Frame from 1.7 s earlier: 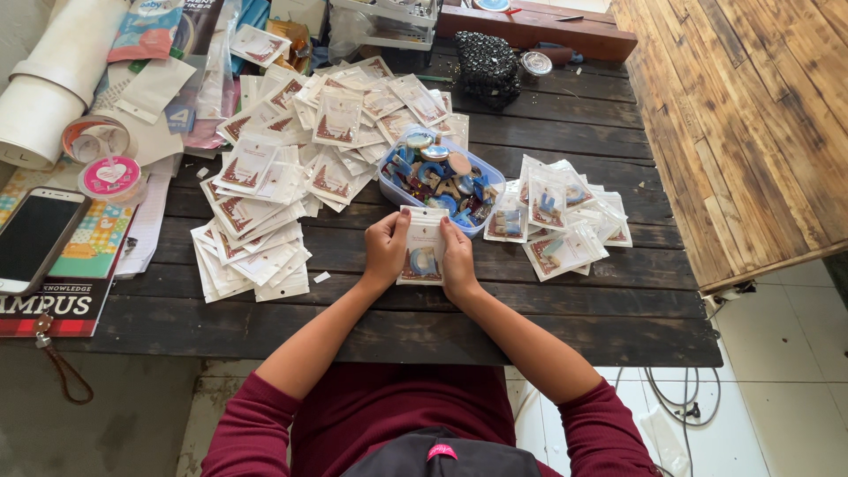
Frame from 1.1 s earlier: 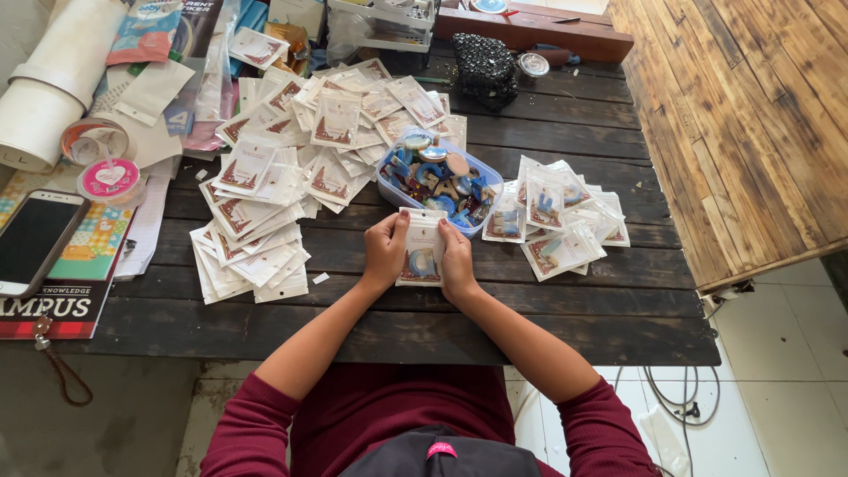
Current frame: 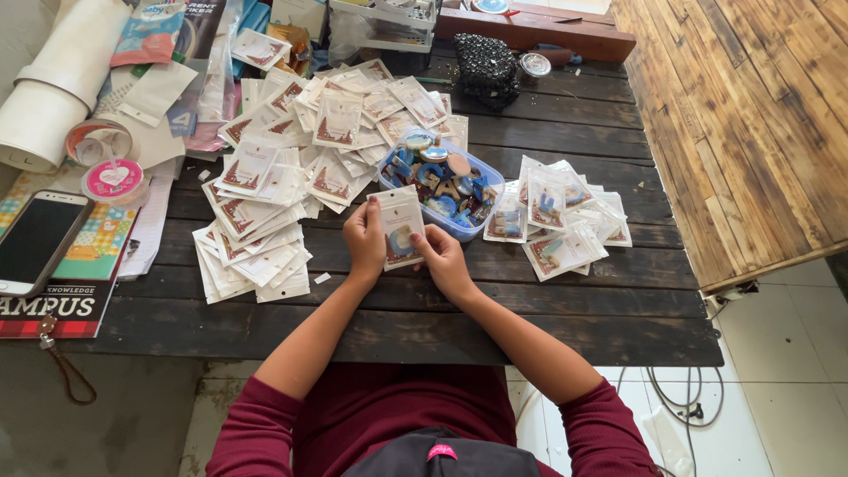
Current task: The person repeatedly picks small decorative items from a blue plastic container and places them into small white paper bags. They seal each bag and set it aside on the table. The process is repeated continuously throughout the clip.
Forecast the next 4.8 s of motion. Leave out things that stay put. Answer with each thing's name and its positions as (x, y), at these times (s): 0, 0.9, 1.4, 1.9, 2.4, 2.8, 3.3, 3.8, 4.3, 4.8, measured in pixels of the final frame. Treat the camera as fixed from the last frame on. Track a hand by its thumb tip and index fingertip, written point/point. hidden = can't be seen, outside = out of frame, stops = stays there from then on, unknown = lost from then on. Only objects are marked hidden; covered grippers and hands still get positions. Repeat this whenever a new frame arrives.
white pouch with round blue ornament: (399, 227) (413, 213) (413, 213) (533, 158) (557, 179) (544, 176) (538, 172) stops
white pouch with brown print: (333, 180) (333, 180) (333, 180) (333, 180) (333, 180) (333, 180) (333, 180) (343, 184) stops
left hand: (372, 200)/(382, 224) (385, 201)/(393, 227) (383, 200)/(396, 227) (377, 202)/(403, 217) (377, 201)/(404, 217) (379, 201)/(405, 217) (372, 201)/(361, 176) (370, 208)/(359, 186) stops
right hand: (411, 233)/(408, 238) (425, 223)/(419, 229) (423, 222)/(419, 227) (541, 189)/(543, 175) (536, 194)/(568, 175) (534, 188)/(555, 187) (494, 189)/(503, 170) (466, 203)/(468, 188) stops

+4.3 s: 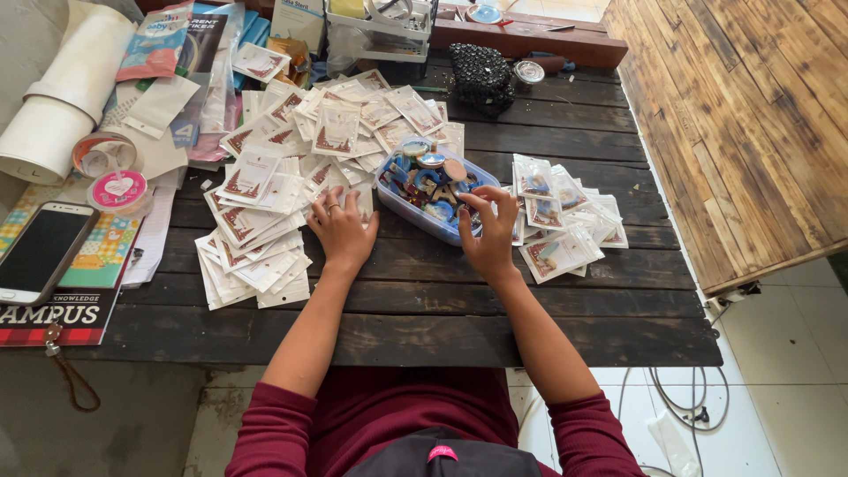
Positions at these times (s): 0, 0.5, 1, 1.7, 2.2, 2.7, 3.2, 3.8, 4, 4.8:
white pouch with brown print: (346, 193) (347, 195) (347, 195) (403, 201) (415, 221) (408, 226) (411, 230) (410, 230) (408, 227) (415, 237)
left hand: (374, 219)/(356, 197) (366, 218)/(362, 196) (366, 218)/(359, 200) (372, 199)/(372, 201) (386, 206)/(387, 209) (442, 259)/(416, 198) (433, 253)/(419, 203) (431, 249)/(418, 201) (428, 243)/(413, 201) (427, 243)/(429, 215)
right hand: (461, 208)/(460, 194) (461, 208)/(459, 195) (461, 209)/(458, 196) (457, 210)/(457, 191) (445, 219)/(456, 191) (434, 229)/(441, 207) (434, 227)/(435, 210) (430, 227)/(438, 211) (424, 230)/(425, 218) (419, 242)/(413, 232)

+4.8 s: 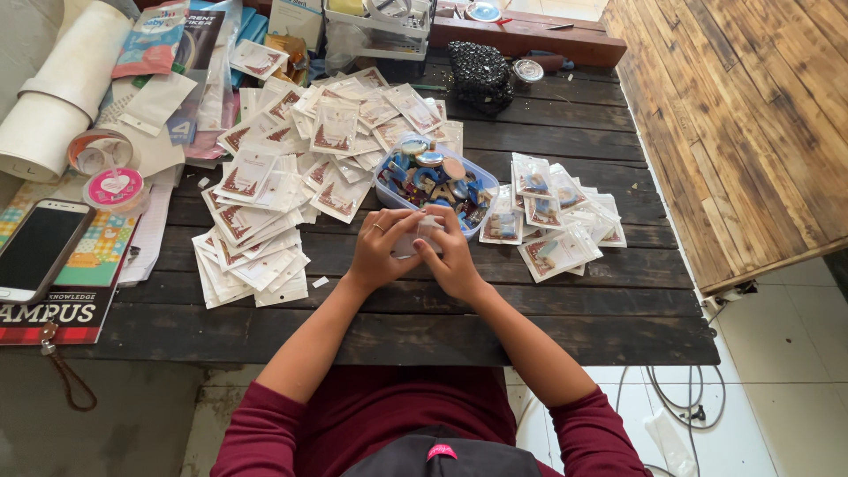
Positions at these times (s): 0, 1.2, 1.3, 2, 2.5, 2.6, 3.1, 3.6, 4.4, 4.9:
blue butterfly ornament: hidden hidden hidden (455, 203) (439, 214) (438, 214) (438, 213) (434, 214) stops
left hand: (424, 241)/(426, 214) (426, 238)/(409, 198) (426, 239)/(409, 198) (426, 239)/(409, 197) (427, 238)/(409, 196) (427, 241)/(410, 198) (429, 242)/(412, 199) (434, 251)/(419, 206) (432, 251)/(412, 206) (432, 252)/(412, 203)
right hand: (416, 240)/(410, 231) (460, 206)/(463, 204) (456, 207)/(461, 204) (446, 210)/(461, 204) (439, 217)/(436, 218) (441, 218)/(436, 218) (441, 216)/(444, 220) (438, 218)/(440, 220) (431, 226)/(433, 229) (431, 232)/(433, 236)

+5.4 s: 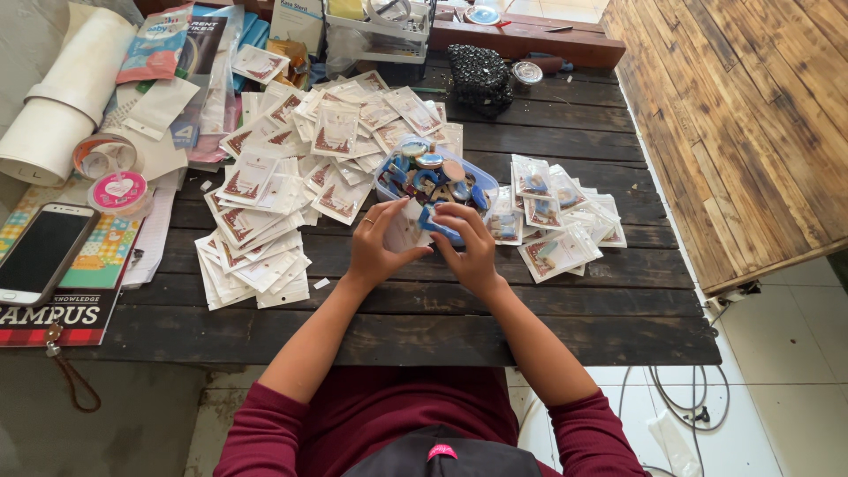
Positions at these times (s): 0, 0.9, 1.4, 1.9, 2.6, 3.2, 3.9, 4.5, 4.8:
white pouch with brown print: (405, 229) (406, 230) (406, 231) (404, 230) (417, 242) (420, 246) (413, 246) (419, 254) (421, 253)
blue butterfly ornament: (431, 219) (432, 219) (428, 223) (423, 222) (421, 239) (419, 253) (413, 257) (417, 263) (419, 262)
left hand: (432, 248)/(407, 199) (432, 249)/(409, 202) (432, 243)/(413, 203) (431, 248)/(409, 201) (431, 257)/(428, 221) (417, 224)/(413, 240) (402, 218)/(403, 244) (414, 222)/(409, 249) (397, 223)/(399, 254)
right hand: (432, 230)/(433, 218) (431, 228)/(434, 222) (426, 231)/(432, 225) (428, 231)/(428, 224) (412, 264)/(402, 245) (423, 235)/(445, 203) (415, 233)/(416, 241) (432, 226)/(423, 241) (438, 226)/(430, 241)

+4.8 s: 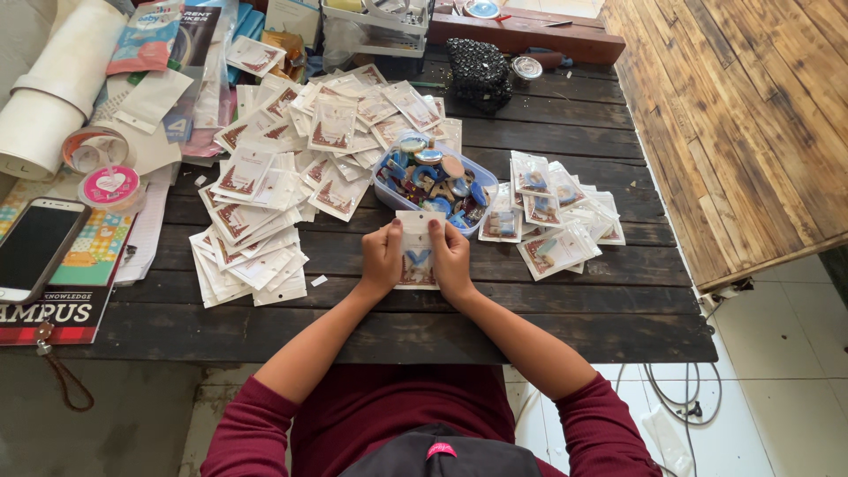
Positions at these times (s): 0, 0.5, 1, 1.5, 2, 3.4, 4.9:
white pouch with brown print: (419, 249) (420, 251) (421, 251) (404, 237) (408, 224) (524, 180) (506, 196)
blue butterfly ornament: (417, 258) (419, 259) (420, 261) (402, 246) (408, 232) (526, 189) hidden
left hand: (395, 219)/(397, 250) (400, 221)/(402, 249) (397, 222)/(401, 252) (379, 213)/(388, 239) (368, 210)/(395, 233) (373, 209)/(404, 226) (376, 224)/(354, 200)
right hand: (436, 223)/(428, 237) (441, 219)/(425, 221) (442, 222)/(428, 222) (404, 241)/(407, 229) (401, 249)/(436, 200) (525, 193)/(549, 184) (465, 204)/(465, 193)

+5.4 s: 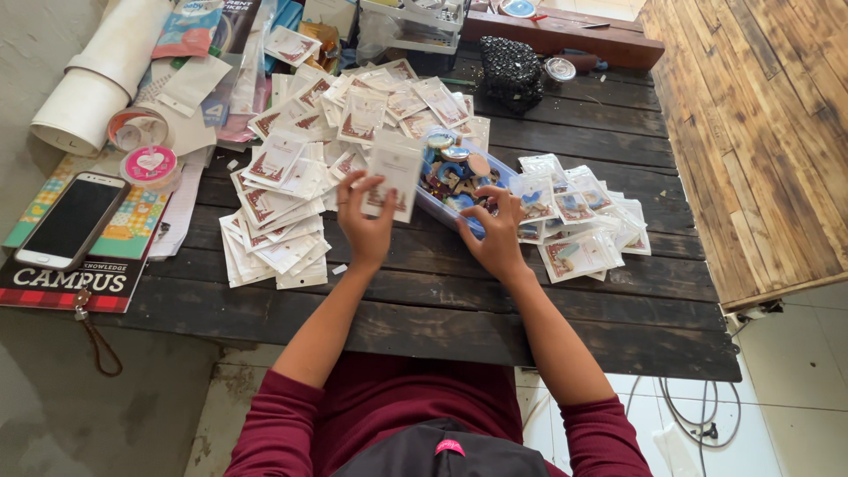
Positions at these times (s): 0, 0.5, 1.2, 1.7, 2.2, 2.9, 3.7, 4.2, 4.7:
white pouch with brown print: (392, 178) (449, 215) (436, 222) (435, 224) (430, 223) (429, 229) (433, 223) stops
left hand: (390, 189)/(381, 181) (439, 228)/(434, 217) (449, 242)/(442, 200) (454, 242)/(450, 229) (454, 238)/(448, 216) (457, 246)/(448, 206) (450, 233)/(441, 202) stops
right hand: (459, 219)/(466, 217) (476, 209)/(478, 195) (445, 228)/(460, 223) (445, 229)/(466, 222) (453, 221)/(448, 220) (456, 221)/(434, 226) (498, 198)/(497, 189) (486, 205)/(491, 198) (511, 195)/(515, 178)

